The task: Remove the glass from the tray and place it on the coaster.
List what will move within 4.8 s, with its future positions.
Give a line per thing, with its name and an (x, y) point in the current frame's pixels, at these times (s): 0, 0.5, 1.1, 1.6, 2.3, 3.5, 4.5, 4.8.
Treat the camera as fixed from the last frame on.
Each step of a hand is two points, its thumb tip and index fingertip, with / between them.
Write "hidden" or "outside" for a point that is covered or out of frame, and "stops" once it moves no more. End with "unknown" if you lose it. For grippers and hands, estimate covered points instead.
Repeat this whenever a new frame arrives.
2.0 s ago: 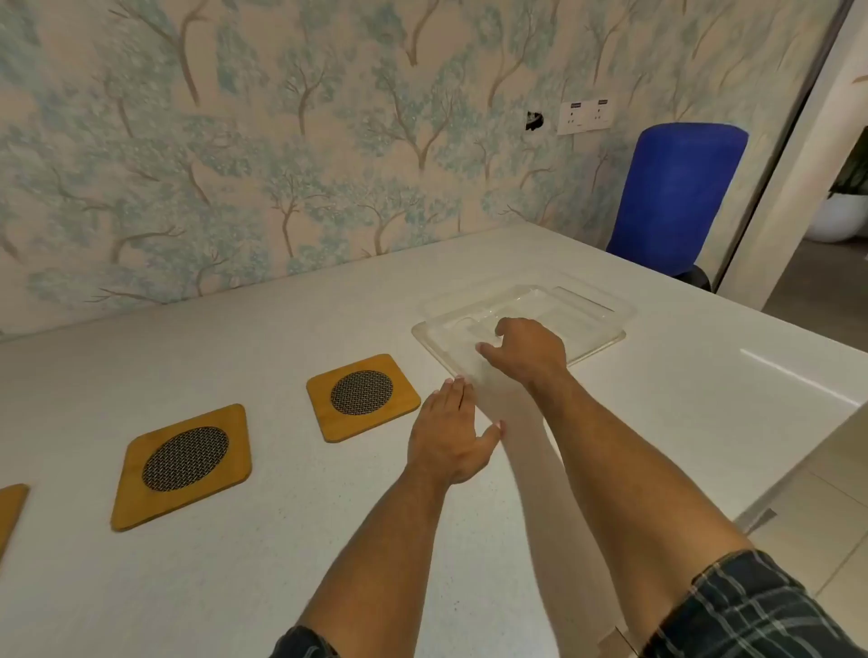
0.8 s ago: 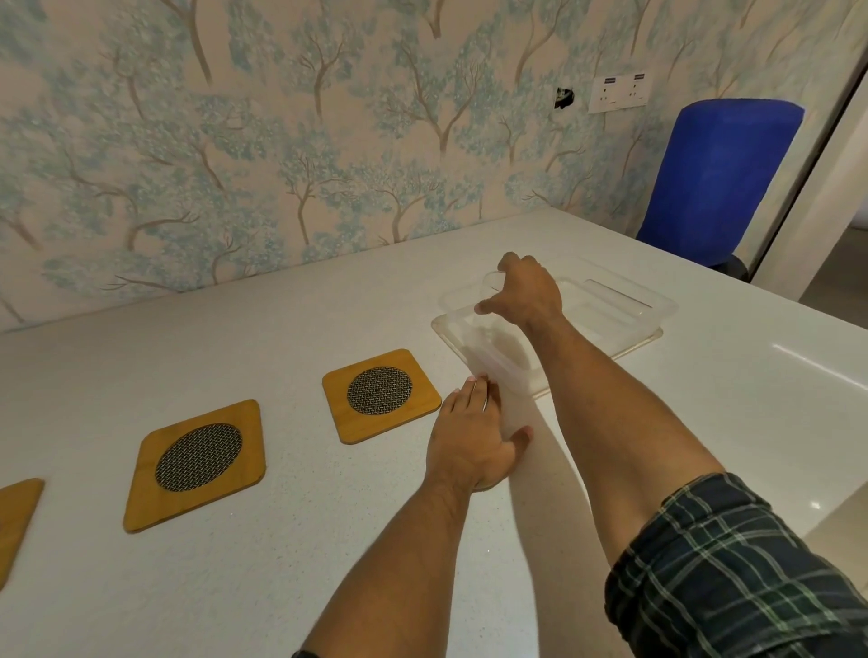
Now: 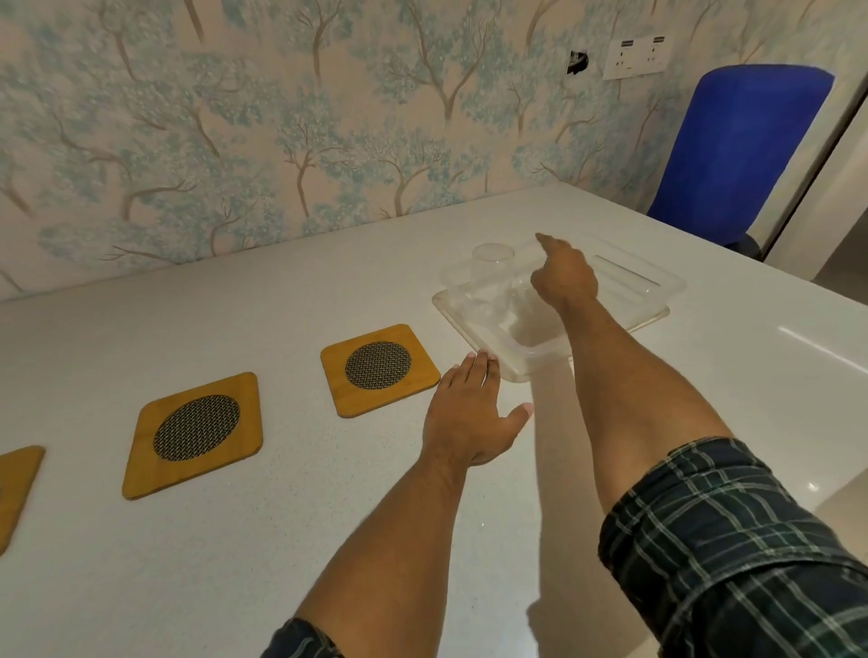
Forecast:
right hand: (550, 272)/(544, 237) (536, 291)/(510, 262) (539, 279)/(546, 249) (517, 250)/(560, 234) (557, 262)/(582, 226) (575, 255)/(618, 224) (593, 251)/(608, 202) (599, 227)/(618, 207)

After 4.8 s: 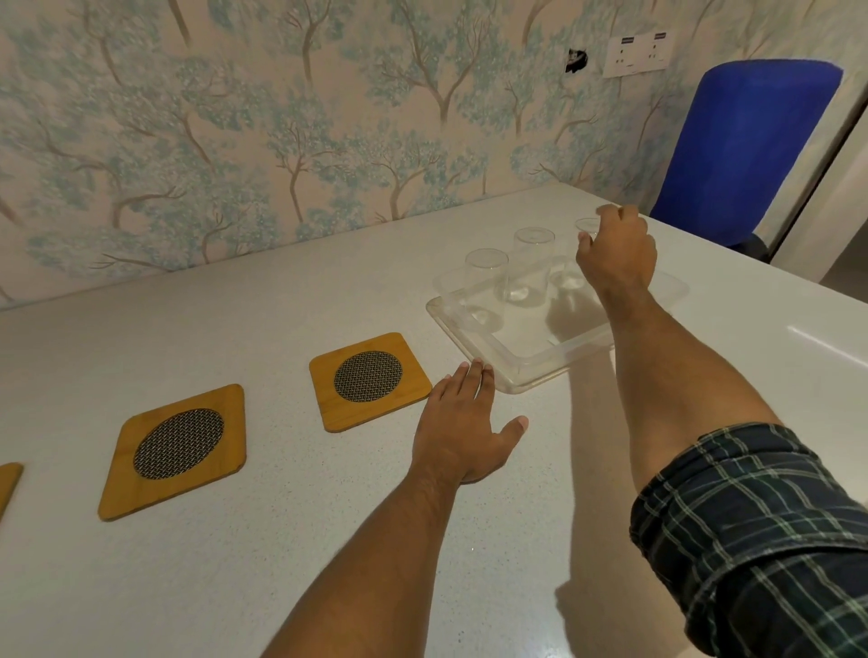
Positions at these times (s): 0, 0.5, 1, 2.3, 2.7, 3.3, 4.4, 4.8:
clear drinking glass: (484, 281) (484, 281) (471, 277) (383, 278) (235, 337) outside outside outside
left hand: (519, 415)/(484, 364) (510, 409)/(475, 360) (505, 409)/(474, 361) (385, 433)/(351, 379) (218, 490)/(176, 432) outside outside outside
right hand: (585, 232)/(604, 211) (481, 237)/(492, 238) (445, 275)/(489, 254) (344, 270)/(398, 240) (185, 334)/(252, 287) outside outside outside

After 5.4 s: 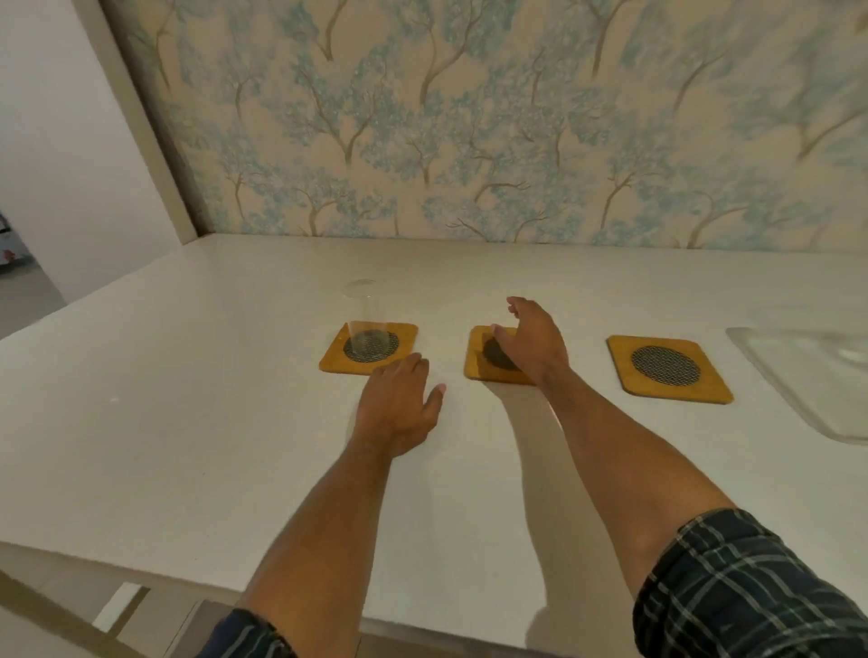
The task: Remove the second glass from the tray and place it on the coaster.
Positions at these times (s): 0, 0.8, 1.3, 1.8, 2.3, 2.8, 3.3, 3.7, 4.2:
clear drinking glass: outside outside outside outside outside outside outside (718, 287) (542, 314)
left hand: (439, 385)/(422, 364) (739, 416)/(708, 363) (824, 446)/(780, 389) (824, 452)/(781, 395) (824, 453)/(783, 394) (822, 451)/(782, 395) (814, 447)/(784, 416) (667, 413)/(653, 373) (493, 401)/(472, 358)
right hand: (494, 326)/(511, 300) (767, 349)/(796, 323) (858, 338)/outside (859, 302)/outside outside (866, 317)/outside outside (675, 279)/(733, 251) (518, 302)/(557, 269)

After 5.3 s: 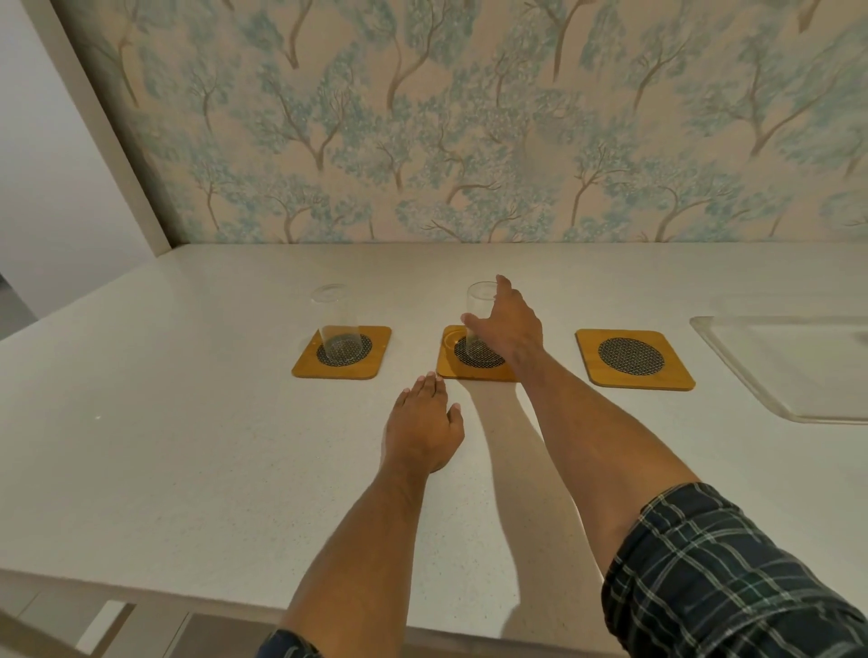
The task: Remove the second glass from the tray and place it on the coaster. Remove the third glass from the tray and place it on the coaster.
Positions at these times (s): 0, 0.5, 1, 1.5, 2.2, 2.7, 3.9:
clear drinking glass: (481, 320) (537, 314) stops
left hand: (454, 403)/(437, 376) (583, 392)/(576, 370) (701, 429)/(680, 373) (790, 426)/(745, 369) (805, 423)/(746, 370) (804, 424)/(746, 371) (752, 415)/(725, 387)
right hand: (462, 315)/(504, 277) (652, 297)/(681, 285) (746, 337)/(795, 311) (860, 349)/outside outside outside (855, 276)/outside

